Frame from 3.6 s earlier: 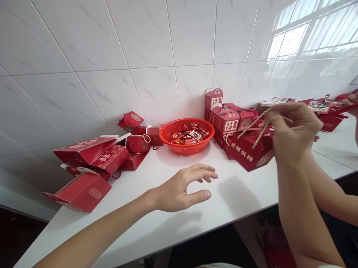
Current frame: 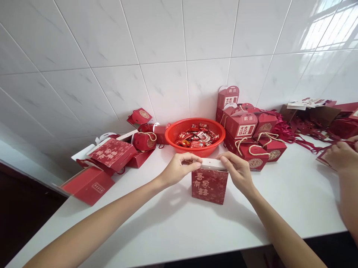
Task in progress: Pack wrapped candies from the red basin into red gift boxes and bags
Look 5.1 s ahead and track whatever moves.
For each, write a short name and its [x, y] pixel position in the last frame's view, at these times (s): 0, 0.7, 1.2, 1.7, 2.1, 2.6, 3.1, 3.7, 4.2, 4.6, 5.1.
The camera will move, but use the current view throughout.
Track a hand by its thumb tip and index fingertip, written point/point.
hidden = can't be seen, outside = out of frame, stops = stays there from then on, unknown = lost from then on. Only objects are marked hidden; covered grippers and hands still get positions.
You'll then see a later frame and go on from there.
left hand: [203, 164]/[203, 164] [198, 167]/[200, 168] [199, 153]/[199, 156] [190, 154]/[195, 145] [192, 153]/[198, 148] [199, 133]/[198, 135] [198, 130]/[195, 135] [197, 133]/[197, 134] [198, 129]/[193, 137] [200, 133]/[194, 140] [193, 143]/[196, 144]
right hand: [222, 157]/[217, 161] [208, 170]/[209, 169] [211, 173]/[210, 159] [224, 167]/[217, 152] [223, 167]/[215, 153] [223, 164]/[215, 154] [230, 156]/[218, 153] [208, 136]/[207, 131] [202, 128]/[203, 130] [198, 123]/[202, 127] [206, 124]/[208, 125]

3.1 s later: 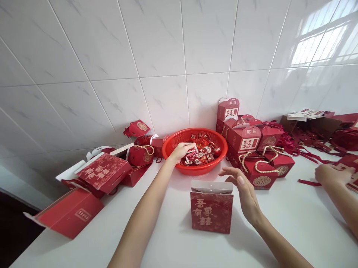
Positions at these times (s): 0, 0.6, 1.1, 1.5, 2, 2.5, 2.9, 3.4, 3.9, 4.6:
bunch of red wrapped candies: hidden hidden [204, 142] [202, 139] [208, 140] [209, 143] [209, 146] stops
left hand: [199, 144]/[196, 148] [199, 147]/[198, 147] [200, 143]/[195, 151] [202, 147]/[195, 154] [194, 157]/[197, 158] [197, 171]/[200, 160] [199, 170]/[199, 164] [200, 170]/[202, 169] [202, 168]/[203, 168] [201, 161]/[201, 163]
right hand: [238, 176]/[223, 171] [211, 150]/[209, 145] [204, 142]/[205, 143] [200, 136]/[203, 140] [208, 137]/[210, 138] [209, 142]/[211, 142] [208, 145]/[211, 144] stops

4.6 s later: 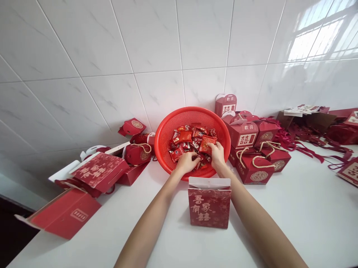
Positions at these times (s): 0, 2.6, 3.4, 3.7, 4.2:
bunch of red wrapped candies: [208, 144] [209, 171] [212, 170] [217, 169] [219, 168]
left hand: [199, 158]/[199, 160] [196, 154]/[198, 148] [194, 149]/[198, 148] [198, 148]/[206, 148] [202, 147]/[202, 150]
right hand: [208, 143]/[210, 142] [208, 170]/[209, 175] [212, 166]/[211, 166] [216, 163]/[214, 163] [218, 161]/[217, 161]

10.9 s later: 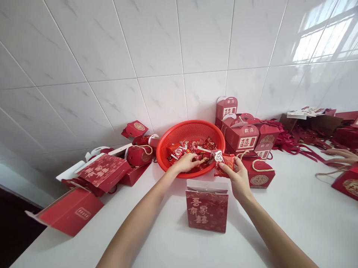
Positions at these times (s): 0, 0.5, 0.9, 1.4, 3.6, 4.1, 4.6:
bunch of red wrapped candies: [224, 165] [224, 165] [224, 165] [225, 164] [233, 160] [233, 159] [218, 167]
left hand: [204, 161]/[196, 165] [198, 152]/[193, 158] [194, 154]/[196, 155] [197, 153]/[197, 157] unknown
right hand: [220, 161]/[224, 158] [220, 162]/[224, 158] [220, 162]/[224, 159] [221, 162]/[225, 158] [228, 157]/[234, 155] [227, 158]/[234, 154] [213, 168]/[218, 161]

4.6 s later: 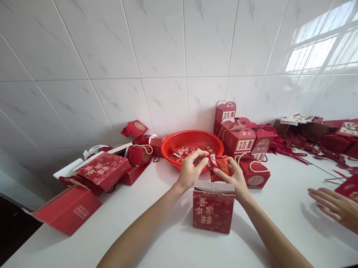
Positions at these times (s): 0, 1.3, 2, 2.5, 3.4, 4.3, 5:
red floral gift box with white flap: [213, 208] [201, 192] [205, 190] [204, 191] [205, 193] [207, 188] [205, 186]
bunch of red wrapped candies: [219, 167] [238, 158] [227, 163] [220, 170] [211, 179] hidden hidden
left hand: [208, 158]/[209, 155] [199, 174]/[205, 177] [203, 185]/[208, 168] [204, 188]/[210, 167] [205, 192]/[209, 168] [201, 184]/[208, 168] [196, 171]/[201, 168]
right hand: [214, 168]/[219, 162] [235, 158]/[240, 152] [220, 167]/[225, 157] [218, 175]/[218, 167] [206, 180]/[205, 184] [221, 170]/[221, 158] [220, 165]/[215, 171]

